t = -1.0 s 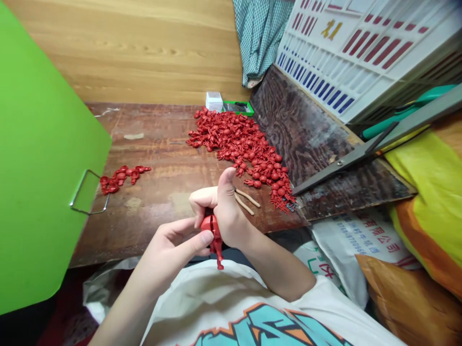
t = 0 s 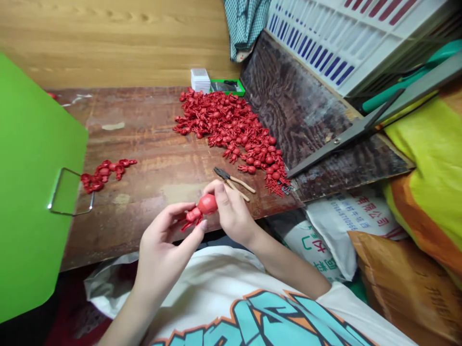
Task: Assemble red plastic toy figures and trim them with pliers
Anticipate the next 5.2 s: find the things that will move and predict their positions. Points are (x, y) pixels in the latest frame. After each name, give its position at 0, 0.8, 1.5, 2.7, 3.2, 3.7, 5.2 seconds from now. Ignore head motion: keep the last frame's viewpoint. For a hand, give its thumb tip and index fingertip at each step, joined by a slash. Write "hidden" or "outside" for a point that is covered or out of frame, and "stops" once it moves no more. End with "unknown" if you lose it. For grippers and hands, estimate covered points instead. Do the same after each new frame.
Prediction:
red plastic toy figure: (201, 210) (210, 232) (201, 233) (163, 253) (174, 247) (172, 243) (170, 250)
pliers with tan handles: (232, 182) (232, 182) (232, 182) (220, 259) (205, 255) (192, 248) (209, 266)
left hand: (206, 224)/(195, 205) (204, 240)/(206, 231) (204, 237)/(202, 227) (159, 255)/(175, 249) (159, 268)/(179, 237) (164, 255)/(178, 228) (177, 259)/(171, 227)
right hand: (220, 184)/(207, 208) (201, 247)/(218, 233) (199, 244)/(209, 241) (217, 299)/(227, 255) (205, 265)/(211, 251) (191, 262)/(188, 229) (196, 260)/(193, 262)

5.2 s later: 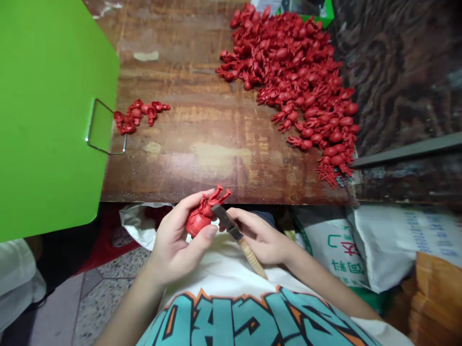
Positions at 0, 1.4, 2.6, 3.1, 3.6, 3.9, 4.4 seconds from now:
red plastic toy figure: (205, 213) (189, 229) hidden hidden hidden hidden hidden
pliers with tan handles: (238, 236) (227, 239) (239, 187) (248, 159) (272, 146) stops
red plastic toy figure: hidden hidden hidden hidden (172, 94) (207, 62) (234, 79)
left hand: (212, 225)/(210, 188) (205, 234)/(176, 247) (158, 228)/(152, 228) (141, 127)/(129, 121) (179, 93)/(172, 87) (198, 49)/(202, 63) (233, 96)/(229, 79)
right hand: (231, 231)/(222, 229) (214, 265)/(209, 237) (232, 203)/(234, 192) (252, 168)/(255, 164) (250, 106)/(246, 109) (233, 60)/(235, 61) (267, 62)/(262, 67)

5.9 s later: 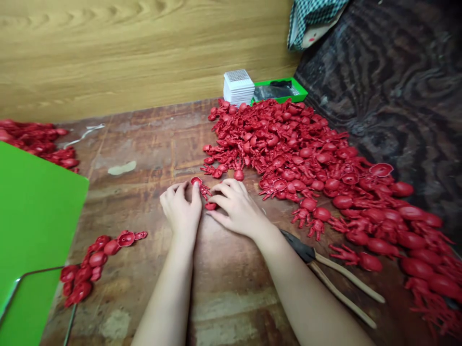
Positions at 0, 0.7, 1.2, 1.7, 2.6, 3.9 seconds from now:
red plastic toy figure: (203, 191) (217, 190) (216, 186) (217, 187) (216, 189) (223, 188)
left hand: (196, 185)/(193, 186) (215, 189)/(212, 180) (210, 188)/(203, 174) (211, 188)/(208, 176) (213, 188)/(210, 177) (210, 188)/(213, 176)
right hand: (208, 210)/(209, 205) (218, 184)/(217, 180) (219, 187)/(218, 171) (222, 185)/(217, 173) (219, 188)/(215, 175) (221, 190)/(223, 177)

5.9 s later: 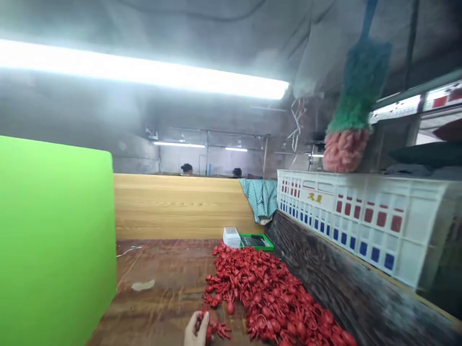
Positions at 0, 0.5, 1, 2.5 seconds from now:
red plastic toy figure: (203, 318) outside hidden hidden
left hand: (214, 308)/(212, 319) outside unknown

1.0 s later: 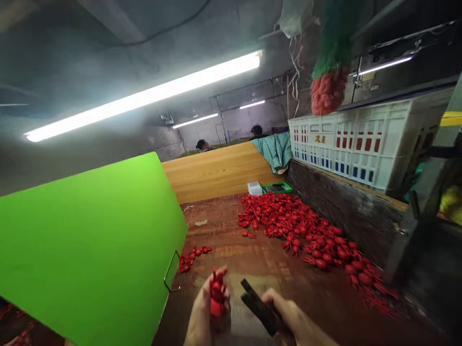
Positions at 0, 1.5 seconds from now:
red plastic toy figure: (217, 294) (245, 264)
left hand: (207, 277)/(224, 270) (249, 268)/(248, 254)

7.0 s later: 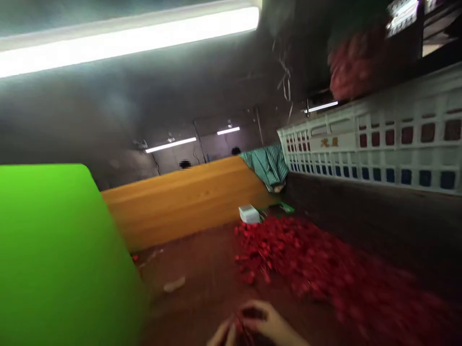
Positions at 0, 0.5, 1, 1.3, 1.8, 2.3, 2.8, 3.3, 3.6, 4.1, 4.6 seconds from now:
red plastic toy figure: (242, 327) (254, 320) (254, 319) (254, 319) (254, 321) (254, 328) (259, 324) (284, 337) (277, 328) (281, 329) (255, 316)
left hand: (223, 295)/(220, 289) (246, 318)/(242, 305) (249, 317)/(244, 305) (249, 317)/(244, 305) (250, 318)/(246, 306) (252, 320)/(247, 309) (265, 335)/(260, 323) outside/(289, 340) (284, 341)/(282, 334) (289, 340)/(283, 332) (250, 314)/(261, 318)
right hand: (230, 303)/(228, 292) (254, 311)/(247, 302) (256, 313)/(249, 302) (256, 313)/(249, 303) (254, 319)/(249, 307) (253, 326)/(249, 317) (260, 310)/(259, 309) (286, 281)/(283, 324) (286, 289)/(272, 322) (281, 288)/(279, 325) (256, 319)/(246, 299)

